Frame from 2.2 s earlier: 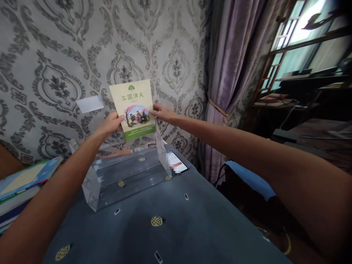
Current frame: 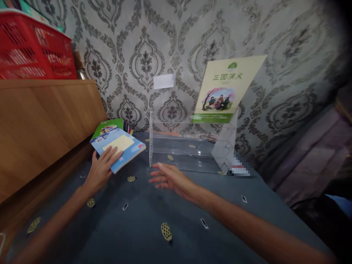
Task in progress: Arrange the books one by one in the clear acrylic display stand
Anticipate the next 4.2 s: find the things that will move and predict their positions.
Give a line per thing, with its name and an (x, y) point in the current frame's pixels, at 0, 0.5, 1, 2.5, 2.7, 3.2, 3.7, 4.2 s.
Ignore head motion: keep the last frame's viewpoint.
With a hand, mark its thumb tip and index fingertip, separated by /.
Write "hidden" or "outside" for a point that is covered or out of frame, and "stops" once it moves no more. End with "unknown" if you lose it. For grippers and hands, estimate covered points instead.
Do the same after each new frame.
blue fairy tale book: (118, 147) (155, 216) (184, 219) (187, 215) (186, 215) (173, 214) (175, 214) (177, 216)
left hand: (112, 164)/(123, 153) (133, 237)/(156, 236) (157, 202)/(164, 198) (184, 188)/(185, 181) (200, 197)/(192, 182) (195, 209)/(194, 197) (199, 201)/(191, 200) (197, 196)/(191, 201)
right hand: (156, 163)/(151, 169) (163, 198)/(162, 195) (187, 203)/(178, 196) (201, 180)/(192, 174) (201, 181)/(192, 174) (204, 179)/(195, 174) (209, 176)/(201, 173) (217, 177)/(205, 174)

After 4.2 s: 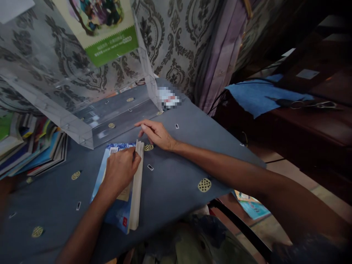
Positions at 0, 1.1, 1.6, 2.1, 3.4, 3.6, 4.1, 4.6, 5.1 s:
blue fairy tale book: (118, 185) (122, 169) (121, 165) (118, 165) (118, 168) (117, 169) (123, 167) (132, 169) (133, 168)
left hand: (135, 152)/(135, 158) (131, 200)/(133, 177) (132, 195)/(132, 177) (128, 196)/(132, 181) (129, 198)/(130, 183) (107, 183)/(109, 169) (103, 180)/(104, 167) (108, 196)/(117, 184) (114, 181)/(128, 171)
right hand: (140, 126)/(133, 127) (132, 139)/(128, 138) (135, 142)/(128, 140) (142, 167)/(135, 169) (142, 179)/(142, 182) (143, 184)/(142, 184) (130, 159)/(126, 149) (129, 149)/(122, 144) (131, 149)/(123, 144)

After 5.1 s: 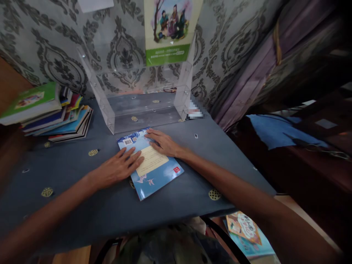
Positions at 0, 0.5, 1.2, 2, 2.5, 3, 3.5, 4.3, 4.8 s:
blue fairy tale book: (149, 161) (153, 147) (147, 163) (147, 165) (145, 161) (144, 161) (141, 161) (134, 162) (137, 162)
left hand: (129, 167)/(144, 162) (128, 148)/(132, 147) (122, 151)/(119, 154) (132, 144)/(136, 139) (159, 154)/(160, 149) (164, 152)/(161, 145) (161, 152)/(161, 139) (157, 143)/(154, 142) (150, 165)/(153, 153)
right hand: (150, 142)/(143, 136) (161, 136)/(151, 141) (162, 159)/(173, 165) (159, 139)/(152, 135) (163, 140)/(154, 138) (168, 136)/(158, 131) (170, 134)/(162, 126) (173, 132)/(164, 123) (164, 142)/(155, 137)

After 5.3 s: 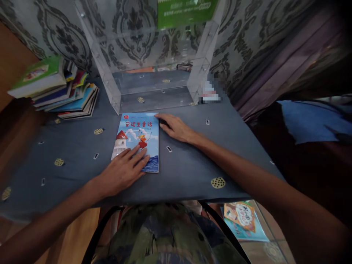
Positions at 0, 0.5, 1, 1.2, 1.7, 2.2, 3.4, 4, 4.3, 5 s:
blue fairy tale book: (137, 142) (137, 140) (138, 141) (139, 142) (138, 143) (139, 145) (152, 107) (152, 105) stops
left hand: (143, 171)/(149, 158) (145, 167)/(150, 159) (138, 149)/(141, 141) (129, 132)/(127, 123) (126, 128)/(125, 118) (122, 125)/(122, 123) (134, 98)/(137, 95) (145, 103)/(135, 94) (144, 104)/(133, 93) (136, 104)/(128, 90)
right hand: (161, 126)/(153, 118) (166, 157)/(155, 155) (157, 160)/(150, 156) (152, 136)/(148, 129) (146, 146)/(145, 132) (147, 149)/(147, 131) (169, 106)/(172, 91) (165, 111)/(174, 91) (165, 110)/(176, 90) (171, 106)/(175, 90)

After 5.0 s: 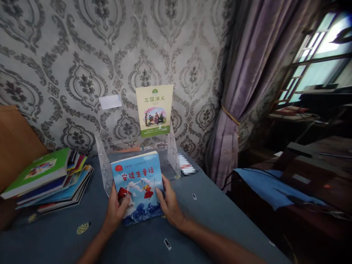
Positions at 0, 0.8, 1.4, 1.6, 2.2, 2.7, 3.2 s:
blue fairy tale book: (140, 188) (139, 188) (139, 188) (140, 188) (143, 182) (143, 190) (143, 199)
left hand: (128, 191)/(121, 176) (129, 191)/(123, 178) (129, 191)/(123, 178) (130, 191)/(125, 176) (131, 181)/(130, 178) (124, 173)/(127, 177) (125, 175)/(130, 178)
right hand: (158, 189)/(159, 174) (158, 189)/(158, 175) (158, 191)/(158, 174) (158, 190)/(158, 173) (160, 183)/(159, 170) (157, 181)/(152, 177) (156, 175)/(149, 182)

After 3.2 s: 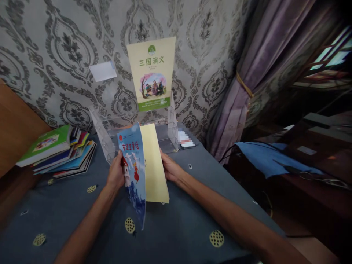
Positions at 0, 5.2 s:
blue fairy tale book: (142, 167) (150, 76)
right hand: (154, 147)/(147, 153) (154, 145)/(146, 144)

